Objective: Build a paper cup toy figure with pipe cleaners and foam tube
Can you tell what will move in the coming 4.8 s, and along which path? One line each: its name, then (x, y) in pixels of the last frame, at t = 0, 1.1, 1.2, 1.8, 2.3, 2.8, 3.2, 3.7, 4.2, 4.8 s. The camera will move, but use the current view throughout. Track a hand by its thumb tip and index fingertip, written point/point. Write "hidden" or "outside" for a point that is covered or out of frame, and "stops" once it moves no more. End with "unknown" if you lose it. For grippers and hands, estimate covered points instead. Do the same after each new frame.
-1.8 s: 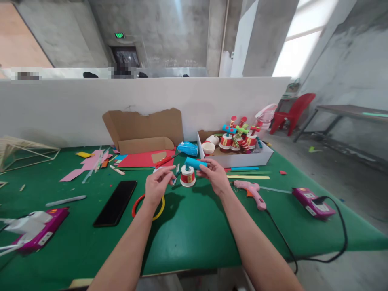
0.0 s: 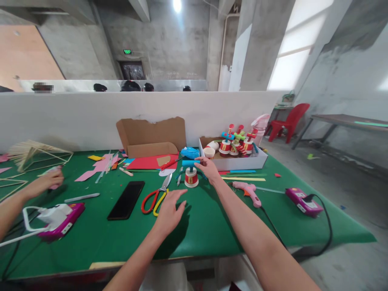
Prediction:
blue foam tube: (190, 163) (189, 163) (189, 163) (200, 154) (206, 153) (196, 165) (181, 162) (173, 160) stops
pink hot glue gun: (249, 191) (249, 191) (249, 191) (249, 191) (249, 191) (249, 191) (249, 191) (248, 191) (238, 168) (210, 161)
left hand: (183, 200)/(187, 191) (184, 207)/(190, 200) (184, 207)/(190, 200) (182, 211)/(177, 220) (166, 214)/(157, 228) (188, 169)/(188, 161) (180, 167)/(179, 165) (171, 164)/(169, 164) (171, 163)/(170, 165) (172, 164)/(171, 166)
right hand: (194, 163)/(195, 160) (193, 163)/(194, 160) (193, 164)/(194, 160) (198, 155)/(200, 153) (211, 150)/(210, 155) (200, 162)/(201, 164) (226, 164)/(224, 165) (251, 198)/(252, 197) (237, 171)/(243, 179) (207, 161)/(210, 168)

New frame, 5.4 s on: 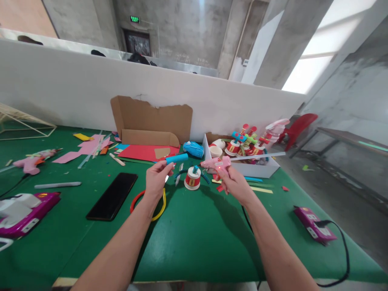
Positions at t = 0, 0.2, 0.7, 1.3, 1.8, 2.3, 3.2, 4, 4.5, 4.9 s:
pink hot glue gun: (220, 167) (219, 166) (218, 167) (218, 166) (217, 166) (216, 166) (223, 165) (249, 160) (266, 200) (266, 205)
right hand: (216, 166)/(217, 173) (215, 167)/(216, 173) (215, 167)/(216, 173) (214, 166)/(216, 174) (215, 167)/(217, 175) (214, 166)/(216, 174) (219, 164)/(220, 173) (244, 158)/(239, 161) (262, 202)/(265, 211) (219, 189)/(218, 195)

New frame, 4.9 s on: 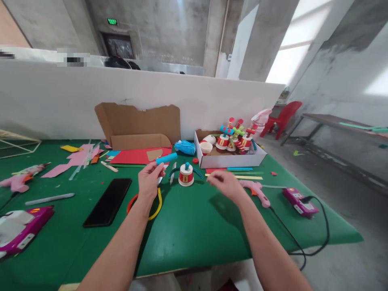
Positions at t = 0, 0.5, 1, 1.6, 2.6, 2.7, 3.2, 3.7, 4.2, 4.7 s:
blue foam tube: (167, 158) (168, 158) (182, 156) (191, 158) (189, 159) (190, 158) (190, 161) (190, 161) (190, 163) (188, 165)
left hand: (166, 162)/(163, 163) (166, 162)/(164, 163) (178, 161)/(176, 161) (185, 163)/(184, 163) (184, 161)/(182, 160) (184, 162)/(182, 160) (184, 165)/(183, 164) (183, 167)/(183, 167) (182, 168)/(182, 168) (180, 169)/(181, 169)
right hand: (210, 181)/(210, 186) (192, 170)/(199, 154) (183, 181)/(186, 168) (204, 158)/(201, 159) (199, 162)/(197, 161) (201, 161)/(198, 161) (200, 164)/(198, 165) stops

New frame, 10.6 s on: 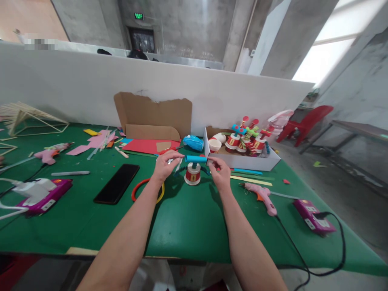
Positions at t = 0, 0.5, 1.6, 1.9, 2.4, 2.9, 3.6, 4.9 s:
left hand: (181, 158)/(184, 158) (190, 160)/(191, 152) (188, 156)/(186, 150) (184, 156)/(183, 156) (190, 162)/(191, 160) (188, 163)/(191, 163) stops
right hand: (210, 163)/(207, 158) (203, 163)/(203, 153) (202, 163)/(203, 157) (207, 160)/(207, 161) (199, 164)/(198, 161) (197, 165)/(193, 163) (197, 165)/(194, 167) (197, 165)/(194, 167)

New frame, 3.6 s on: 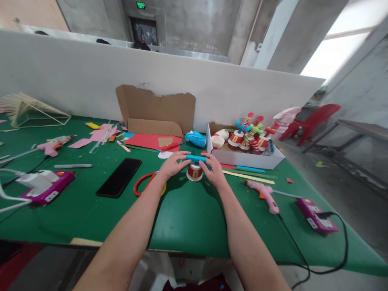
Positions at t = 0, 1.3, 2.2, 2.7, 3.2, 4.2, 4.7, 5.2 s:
left hand: (191, 161)/(192, 160) (191, 160)/(194, 160) (191, 160)/(194, 159) (192, 160)/(194, 159) (192, 159)/(194, 159) (180, 146)/(182, 144) (181, 168)/(179, 170) (176, 143)/(177, 143)
right hand: (199, 162)/(196, 163) (200, 161)/(196, 164) (200, 161)/(196, 164) (200, 161)/(196, 164) (202, 160)/(198, 161) (227, 152)/(215, 153) (224, 153)/(218, 158) (211, 158)/(211, 160)

